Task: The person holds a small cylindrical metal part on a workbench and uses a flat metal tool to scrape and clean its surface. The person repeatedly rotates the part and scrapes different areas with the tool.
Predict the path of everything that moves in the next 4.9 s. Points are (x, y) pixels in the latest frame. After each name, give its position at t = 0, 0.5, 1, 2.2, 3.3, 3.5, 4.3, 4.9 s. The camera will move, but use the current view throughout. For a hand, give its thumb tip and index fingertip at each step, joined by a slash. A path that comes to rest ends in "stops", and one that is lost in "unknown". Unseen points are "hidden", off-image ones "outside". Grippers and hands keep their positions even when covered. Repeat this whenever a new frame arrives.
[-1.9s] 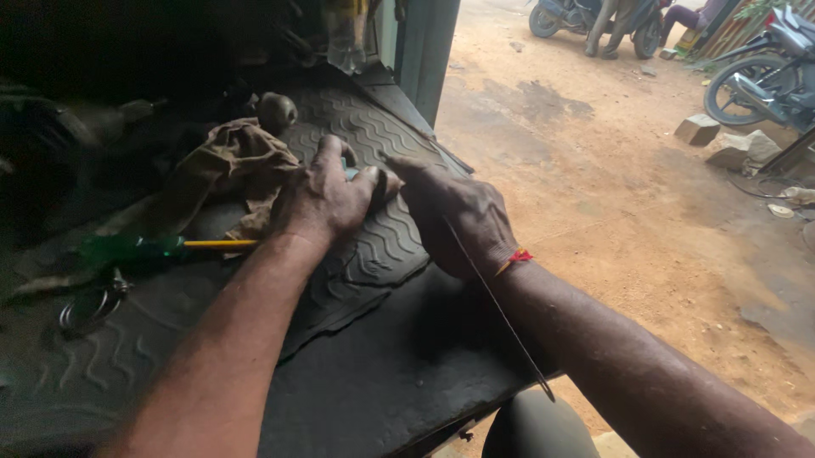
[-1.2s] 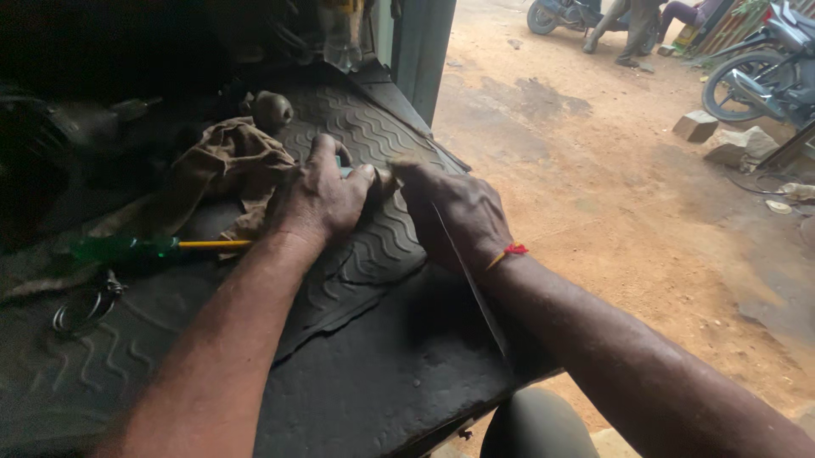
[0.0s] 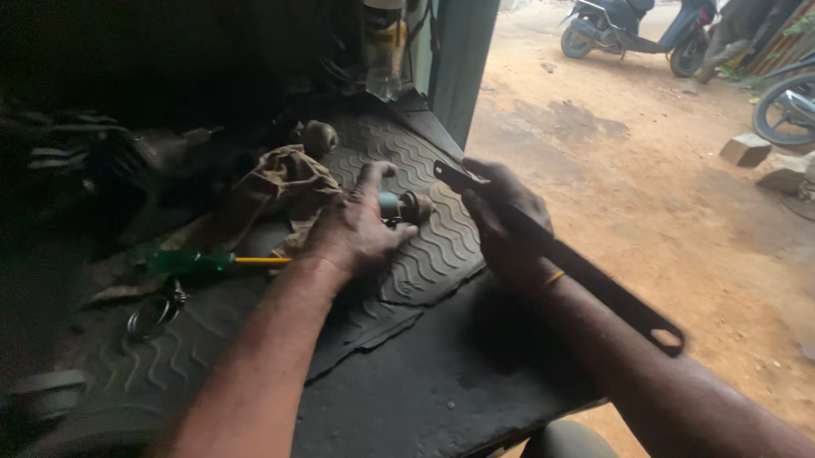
long flat hacksaw blade: (544, 244) (509, 276) (519, 275) (500, 284) (535, 257) (543, 257) (538, 253) (539, 243)
left hand: (412, 231)/(387, 166) (414, 223)/(386, 176) (419, 216)/(388, 189) (419, 212)/(378, 205) (425, 217)/(375, 216) (422, 217)/(374, 213) (420, 227)/(379, 198) (431, 218)/(395, 198)
right hand: (466, 191)/(466, 162) (445, 208)/(429, 190) (453, 205)/(438, 179) (442, 226)/(427, 198) (453, 220)/(435, 196) (460, 209)/(452, 194) (453, 217)/(434, 199) (444, 208)/(435, 199)

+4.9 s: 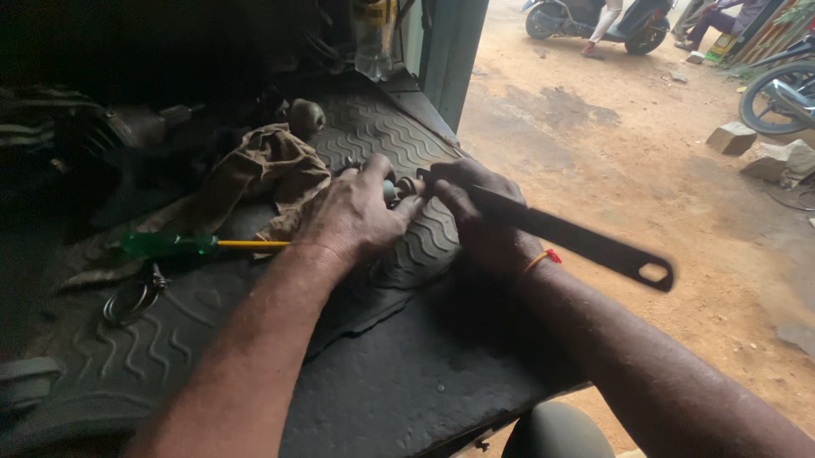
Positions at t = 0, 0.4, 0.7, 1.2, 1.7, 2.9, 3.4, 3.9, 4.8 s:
small cylindrical metal motor armature: (388, 191) (386, 185) (383, 187) (384, 185) (378, 184) (381, 171) (383, 176) (386, 178) (391, 186)
long flat hacksaw blade: (535, 221) (582, 220) (534, 243) (507, 243) (510, 247) (532, 244) (516, 265) (505, 247) (492, 254)
left hand: (424, 196)/(386, 176) (410, 201)/(386, 170) (411, 204)/(387, 169) (412, 203)/(387, 170) (412, 195)/(381, 161) (421, 175)/(372, 168) (419, 185)/(375, 174) (421, 185)/(379, 176) (416, 197)/(380, 165)
right hand: (437, 185)/(428, 177) (474, 172)/(458, 161) (444, 184)/(434, 171) (439, 185)/(424, 162) (438, 184)/(418, 166) (454, 175)/(445, 153) (450, 198)/(422, 169) (441, 193)/(420, 165) (440, 190)/(421, 164)

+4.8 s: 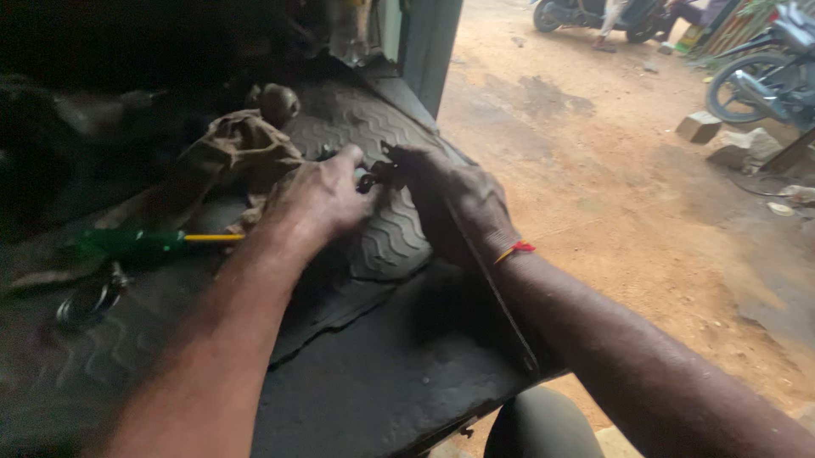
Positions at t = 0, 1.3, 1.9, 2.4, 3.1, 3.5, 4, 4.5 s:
small cylindrical metal motor armature: (364, 176) (353, 173) (356, 169) (349, 168) (345, 168) (352, 169) (361, 174) (362, 173)
long flat hacksaw blade: (469, 246) (483, 235) (470, 231) (474, 260) (482, 235) (529, 209) (600, 177) (525, 92)
left hand: (390, 187)/(353, 154) (386, 176)/(346, 112) (382, 177)/(348, 115) (378, 166)/(327, 129) (370, 164)/(325, 133) (382, 175)/(344, 127) (369, 167)/(352, 131) (370, 173)/(363, 144)
right hand: (414, 179)/(393, 152) (415, 178)/(399, 159) (412, 170)/(400, 166) (405, 188)/(387, 153) (418, 181)/(390, 154) (429, 151)/(420, 126) (456, 143)/(447, 145) (401, 132)/(426, 161)

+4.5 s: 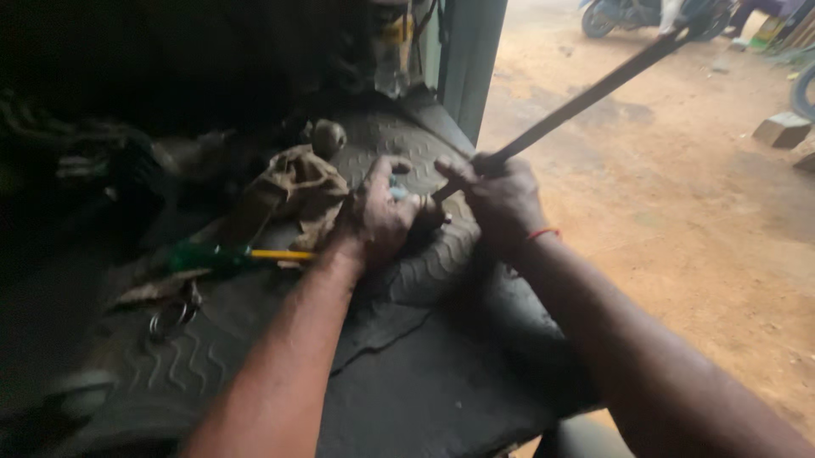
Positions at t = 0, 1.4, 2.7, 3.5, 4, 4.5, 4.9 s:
long flat hacksaw blade: (558, 117) (556, 131) (561, 113) (582, 130) (574, 119) (569, 105) (553, 121)
left hand: (410, 200)/(404, 173) (400, 185)/(385, 171) (395, 178)/(388, 167) (407, 194)/(402, 184) stops
right hand: (439, 161)/(463, 186) (454, 170)/(454, 170) (456, 174)/(453, 170) (469, 161)/(466, 160) (458, 169)/(453, 169) (451, 164)/(447, 170) (448, 167)/(442, 171)

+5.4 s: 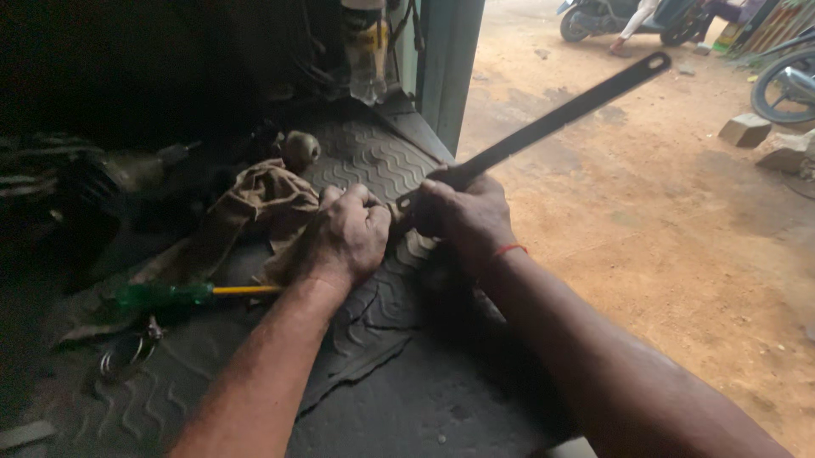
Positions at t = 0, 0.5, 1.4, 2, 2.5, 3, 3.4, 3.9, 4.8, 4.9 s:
small cylindrical metal motor armature: (388, 214) (388, 211) (373, 213) (371, 214) (373, 214) (371, 214) (371, 213) (372, 209) stops
long flat hacksaw blade: (530, 134) (530, 132) (547, 130) (537, 119) (533, 125) (531, 119) (536, 126) (533, 119) (535, 121) (528, 120)
left hand: (376, 204)/(370, 195) (377, 205)/(373, 200) (391, 214)/(372, 197) (384, 214)/(374, 205) (384, 216)/(375, 207) (386, 216)/(376, 207) (384, 215)/(378, 207) (385, 210)/(376, 205) stops

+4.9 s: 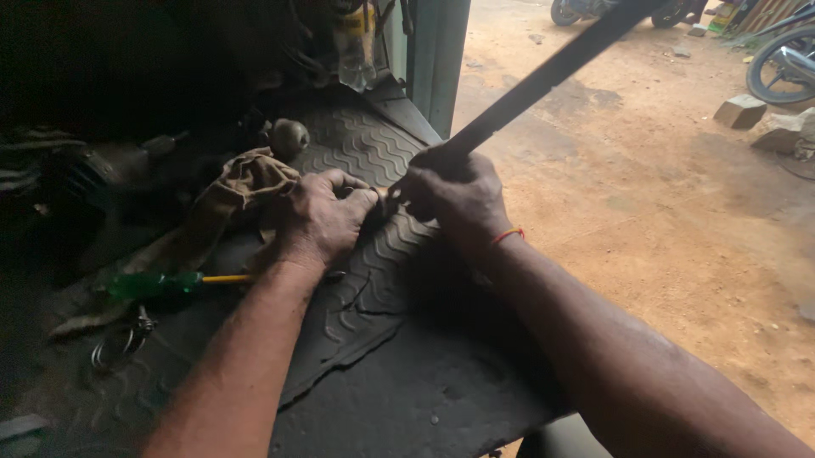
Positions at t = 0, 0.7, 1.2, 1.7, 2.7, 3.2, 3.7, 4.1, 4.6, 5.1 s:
long flat hacksaw blade: (516, 100) (535, 107) (530, 95) (512, 92) (507, 103) (483, 96) (508, 107) (509, 102) (509, 99) (518, 101)
left hand: (372, 193)/(364, 192) (368, 205)/(361, 197) (373, 204)/(366, 194) (371, 202)/(366, 201) (368, 208)/(368, 199) (375, 208)/(371, 197) (375, 211)/(372, 194) (371, 199)/(371, 193) (365, 188)/(360, 211) (361, 177)/(343, 191)
right hand: (414, 169)/(412, 166) (427, 164)/(424, 159) (420, 169)/(422, 162) (410, 164)/(409, 166) (409, 166)/(404, 163) (391, 167)/(390, 159) (406, 156)/(402, 154) (405, 159)/(399, 153) (408, 163)/(405, 155) (410, 164)/(409, 158)

